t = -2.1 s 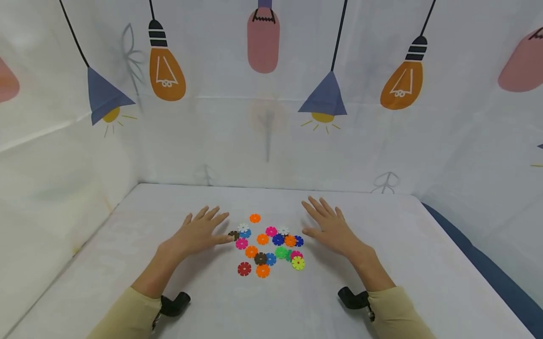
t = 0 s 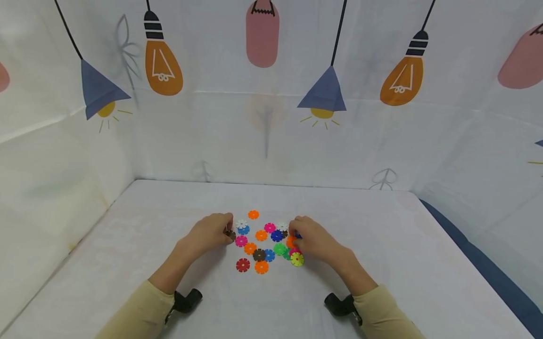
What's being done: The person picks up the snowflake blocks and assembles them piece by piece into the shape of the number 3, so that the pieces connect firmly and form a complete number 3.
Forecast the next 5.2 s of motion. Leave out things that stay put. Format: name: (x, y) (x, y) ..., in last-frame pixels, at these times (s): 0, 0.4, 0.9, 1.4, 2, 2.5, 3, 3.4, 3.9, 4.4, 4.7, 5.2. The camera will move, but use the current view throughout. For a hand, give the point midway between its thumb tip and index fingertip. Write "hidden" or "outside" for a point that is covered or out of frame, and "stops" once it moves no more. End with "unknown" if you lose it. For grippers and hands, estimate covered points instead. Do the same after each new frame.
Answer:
brown snowflake block: (230, 234) (230, 235) (238, 235) (249, 227) (257, 226) (264, 229) (266, 232) (265, 233) (266, 236) stops
orange snowflake block: (290, 241) (292, 242) (293, 235) (288, 228) (284, 224) (279, 228) (276, 230) (276, 231) (275, 233) (275, 236) (274, 237) (276, 232)
left hand: (230, 239) (230, 238) (237, 235) (247, 227) (255, 225) (263, 227) (265, 230) (265, 229) (263, 232) (262, 236) (264, 237) (268, 232)
right hand: (293, 243) (295, 243) (294, 237) (290, 228) (286, 226) (281, 230) (278, 233) (279, 234) (280, 235) (283, 238) (282, 240) (281, 234)

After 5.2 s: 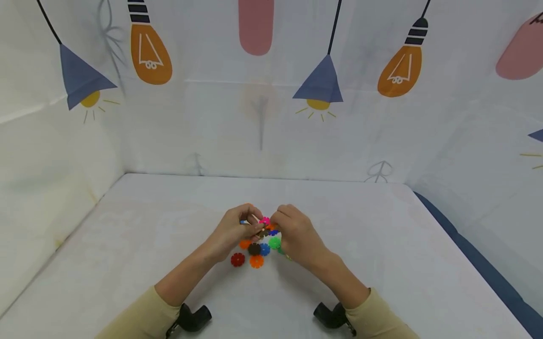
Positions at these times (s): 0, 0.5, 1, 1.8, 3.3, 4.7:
brown snowflake block: (263, 232) (264, 229) (260, 220) (263, 221) stops
orange snowflake block: (271, 227) (270, 224) (265, 212) (268, 212) (269, 212) (274, 217)
light green snowflake block: (275, 243) (275, 243) (275, 243) (277, 244) (279, 226) (288, 211)
right hand: (276, 229) (274, 227) (274, 239) (274, 253) (281, 228) (289, 210)

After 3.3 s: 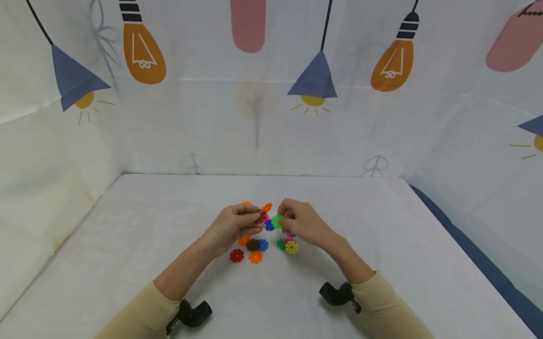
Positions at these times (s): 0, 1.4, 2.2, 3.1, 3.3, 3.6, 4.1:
light green snowflake block: (277, 221) (285, 205) (280, 208) (277, 209) stops
right hand: (279, 223) (286, 205) (282, 209) (280, 210) stops

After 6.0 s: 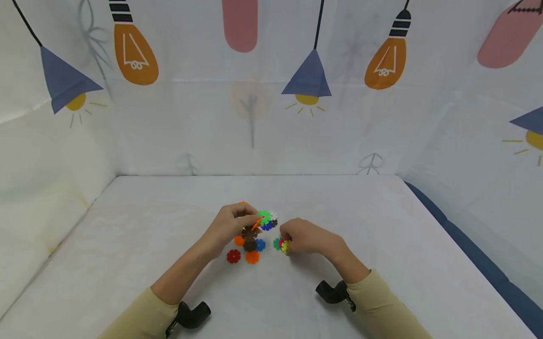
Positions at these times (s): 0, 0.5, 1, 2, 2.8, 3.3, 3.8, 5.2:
yellow snowflake block: (285, 247) (284, 232) (280, 215) (277, 215) (273, 217) (273, 214) (270, 215) (264, 209)
right hand: (288, 251) (285, 234) (284, 218) (281, 219) (278, 220) (276, 219) (276, 217) (286, 230)

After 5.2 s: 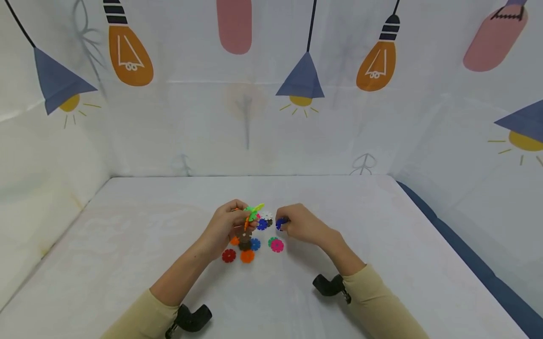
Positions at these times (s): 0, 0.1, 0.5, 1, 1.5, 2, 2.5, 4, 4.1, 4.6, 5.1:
brown snowflake block: (243, 234) (243, 234) (244, 234) (244, 235) (245, 238) (246, 240) (247, 241) (244, 243) (246, 244) (252, 249) (247, 258)
orange snowflake block: (246, 224) (246, 225) (247, 224) (248, 226) (250, 228) (251, 230) (250, 232) (249, 235) (251, 235) (254, 239) (248, 248)
light green snowflake block: (251, 214) (251, 215) (252, 215) (254, 216) (256, 218) (257, 220) (256, 221) (254, 224) (257, 224) (258, 227) (249, 235)
yellow snowflake block: (258, 208) (259, 209) (261, 210) (262, 210) (264, 213) (264, 215) (264, 218) (262, 220) (264, 219) (265, 219) (257, 227)
dark blue snowflake block: (281, 224) (279, 220) (280, 211) (281, 207) (278, 208) (275, 211) (273, 212) (270, 216) (273, 216) (273, 214) (265, 218)
left hand: (249, 214) (249, 215) (250, 215) (252, 216) (254, 218) (256, 220) (254, 222) (253, 224) (255, 224) (261, 220) (261, 221)
right hand: (281, 229) (279, 225) (281, 213) (282, 208) (278, 207) (275, 210) (273, 212) (270, 216) (272, 215) (273, 212) (268, 218)

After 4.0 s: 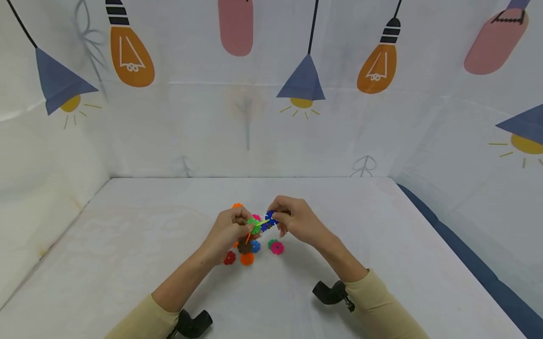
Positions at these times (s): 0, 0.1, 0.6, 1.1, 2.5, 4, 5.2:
brown snowflake block: (244, 245) (246, 246) (252, 251) (247, 260) (247, 257) (243, 258) (243, 258)
orange snowflake block: (249, 237) (251, 237) (254, 241) (248, 250) (247, 246) (243, 247) (242, 247)
light green snowflake block: (255, 226) (257, 226) (258, 229) (249, 237) (245, 233) stops
yellow snowflake block: (262, 222) (264, 221) (265, 221) (257, 229) (252, 223) stops
dark blue snowflake block: (271, 218) (273, 218) (273, 216) (265, 220) (259, 214) stops
pink snowflake block: (277, 248) (277, 248) (277, 248) (277, 248) (272, 251) (271, 216) (268, 218)
right hand: (271, 217) (272, 217) (273, 214) (269, 220) (271, 254) (272, 220) (271, 220)

